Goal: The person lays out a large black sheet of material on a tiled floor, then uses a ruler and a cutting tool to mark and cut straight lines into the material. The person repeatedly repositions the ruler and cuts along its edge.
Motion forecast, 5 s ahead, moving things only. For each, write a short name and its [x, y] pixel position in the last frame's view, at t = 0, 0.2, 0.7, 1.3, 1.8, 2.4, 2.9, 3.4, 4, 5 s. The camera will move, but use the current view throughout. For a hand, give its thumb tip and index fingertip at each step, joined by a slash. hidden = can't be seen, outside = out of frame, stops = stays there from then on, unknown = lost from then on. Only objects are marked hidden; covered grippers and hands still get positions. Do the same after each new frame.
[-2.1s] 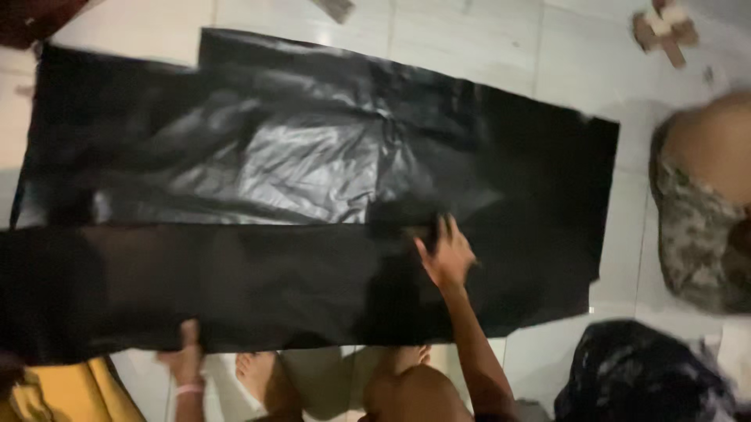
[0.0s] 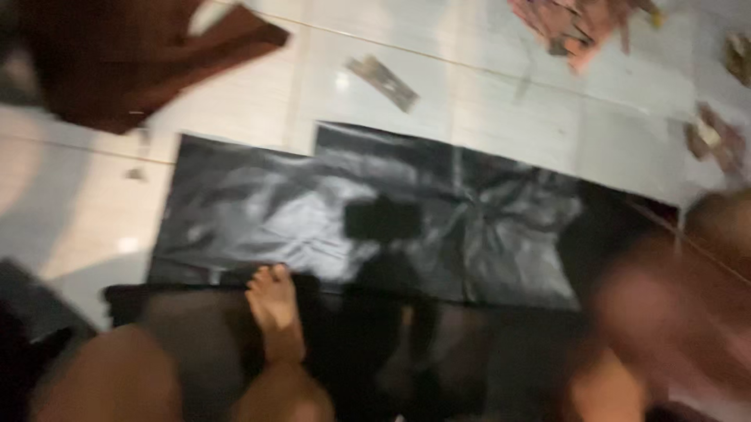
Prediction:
narrow slotted ruler: hidden hidden hidden hidden [396, 89] [398, 99] [337, 204] [308, 208] [267, 193] [253, 200]
wide slotted ruler template: [384, 82] [384, 82] [398, 100] [392, 109] [369, 157] [304, 182] [288, 205] [294, 173] [350, 176] [350, 176]
thin pen-like marking tool: hidden hidden hidden hidden hidden [423, 164] [383, 243] [358, 239] hidden hidden
left hand: [277, 243]/[272, 233] [297, 133]/[286, 106] [313, 183]/[302, 155] [303, 187]/[293, 161] [302, 178]/[291, 157] [317, 200]/[310, 176] [294, 237]/[281, 205] [300, 188]/[288, 170] [288, 234]/[291, 205] [313, 329]/[322, 317]
right hand: [612, 233]/[697, 208] [416, 111]/[430, 88] [391, 109]/[430, 79] [383, 124]/[404, 109] [377, 141]/[384, 133] [387, 122]/[399, 129] [338, 227]/[353, 213] [302, 241]/[320, 198] [355, 218]/[355, 214] [273, 232]/[281, 195]

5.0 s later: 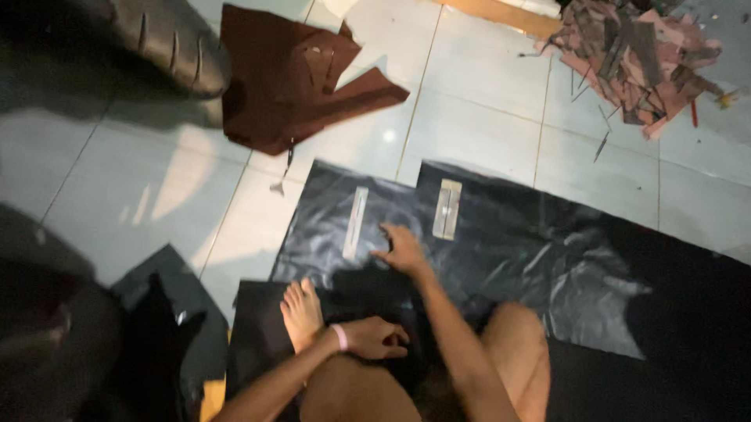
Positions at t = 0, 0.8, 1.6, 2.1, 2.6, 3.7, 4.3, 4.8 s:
narrow slotted ruler: [354, 223] [331, 222] [332, 215] [330, 210] [330, 212] [334, 212] stops
left hand: [398, 348]/[402, 340] [315, 254]/[324, 212] [318, 251]/[329, 212] [319, 234]/[330, 204] [317, 245]/[328, 212] [319, 242]/[337, 213] [322, 246]/[341, 223] [339, 238]/[346, 217]
right hand: [368, 253]/[378, 221] [325, 257]/[339, 218] [323, 247]/[341, 211] [320, 243]/[339, 208] [320, 245]/[336, 208] [319, 221]/[308, 216] [328, 239]/[321, 233] [346, 165]/[343, 164]

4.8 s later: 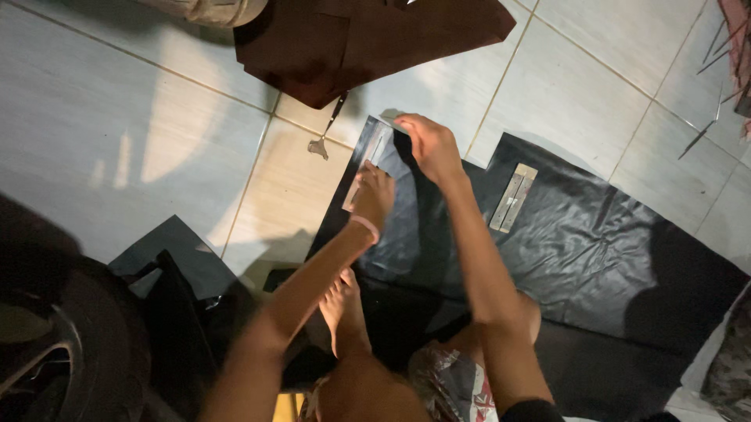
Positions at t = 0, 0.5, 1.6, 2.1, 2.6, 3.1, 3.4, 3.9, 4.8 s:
thin pen-like marking tool: [394, 124] [397, 136] [352, 220] [367, 212] [390, 147] [374, 168] [381, 176] [368, 188] [363, 190]
left hand: [368, 191]/[379, 168] [351, 204]/[366, 161] [350, 207]/[367, 160] [349, 208]/[367, 160] [348, 203]/[367, 147] stops
right hand: [406, 125]/[400, 119] [407, 143]/[403, 137] [363, 237]/[355, 228] [379, 224]/[374, 217] [394, 163]/[390, 155] [381, 183]/[376, 176] [384, 191]/[381, 182] [377, 203]/[370, 192] [373, 202]/[366, 191]

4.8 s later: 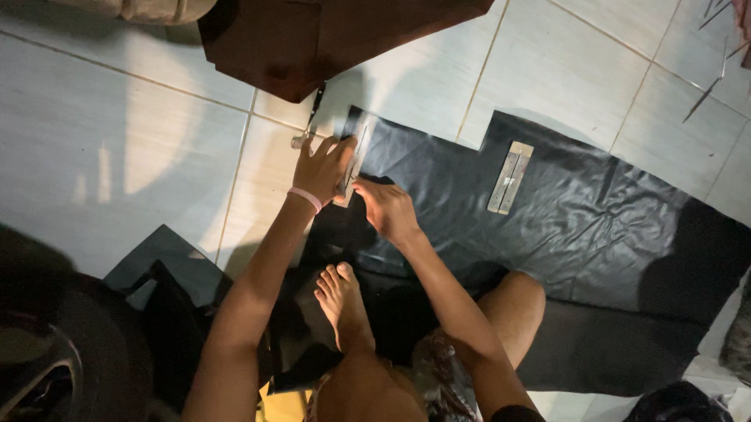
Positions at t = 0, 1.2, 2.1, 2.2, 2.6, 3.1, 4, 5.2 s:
narrow slotted ruler: [356, 161] [356, 160] [379, 179] [378, 180] [371, 168] stops
thin pen-like marking tool: [354, 183] [377, 171] hidden hidden hidden hidden hidden [406, 138]
left hand: [340, 192]/[352, 139] [343, 185]/[353, 145] [363, 192]/[363, 170] [358, 180]/[357, 161] [351, 195]/[364, 154] [350, 198]/[365, 158] [352, 201]/[367, 158] [349, 202]/[371, 149]
right hand: [366, 194]/[358, 184] [388, 178]/[381, 175] [385, 209]/[399, 185] [375, 218]/[395, 183] [361, 211]/[381, 170] [357, 209]/[377, 169] [355, 208]/[377, 170] [414, 147]/[408, 137]

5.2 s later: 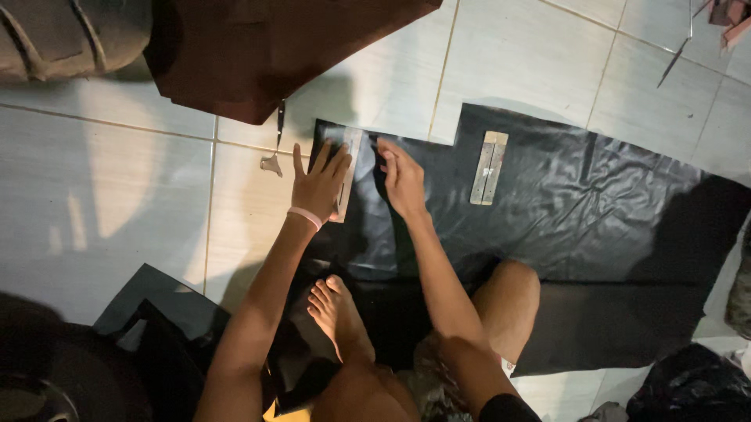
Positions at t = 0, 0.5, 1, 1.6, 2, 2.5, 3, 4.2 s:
narrow slotted ruler: [347, 175] [347, 176] [346, 176] [345, 175] [347, 175] [345, 176] [364, 189] [360, 178]
thin pen-like marking tool: [379, 142] [362, 146] [337, 226] [355, 153] [351, 191] [374, 189] [425, 185] [401, 191]
left hand: [333, 212]/[347, 157] [333, 215]/[348, 158] [333, 214]/[347, 160] [332, 216]/[344, 151] [332, 217]/[343, 152] [333, 219]/[340, 152] [352, 233]/[366, 165] [346, 224]/[363, 157]
right hand: [388, 150]/[382, 140] [368, 163]/[363, 150] [353, 239]/[342, 227] [365, 169]/[359, 158] [359, 198]/[354, 192] [390, 192]/[380, 185] [456, 188]/[443, 176] [433, 191]/[417, 182]

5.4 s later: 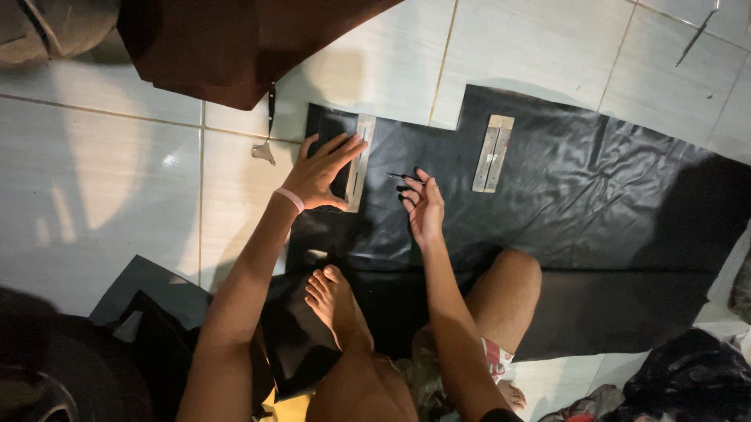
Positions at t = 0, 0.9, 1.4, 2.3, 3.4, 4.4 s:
thin pen-like marking tool: [401, 176] [399, 177] [400, 176] [377, 133] [369, 140] [354, 202]
left hand: [345, 214]/[364, 145] [343, 213]/[364, 156] [348, 201]/[364, 156] [348, 201]/[362, 154] [347, 201]/[353, 135] [348, 198]/[352, 133]
right hand: [434, 178]/[418, 168] [433, 176]/[416, 167] [432, 175]/[415, 167] [385, 149]/[380, 139] [377, 160]/[372, 148] [373, 215]/[360, 206]

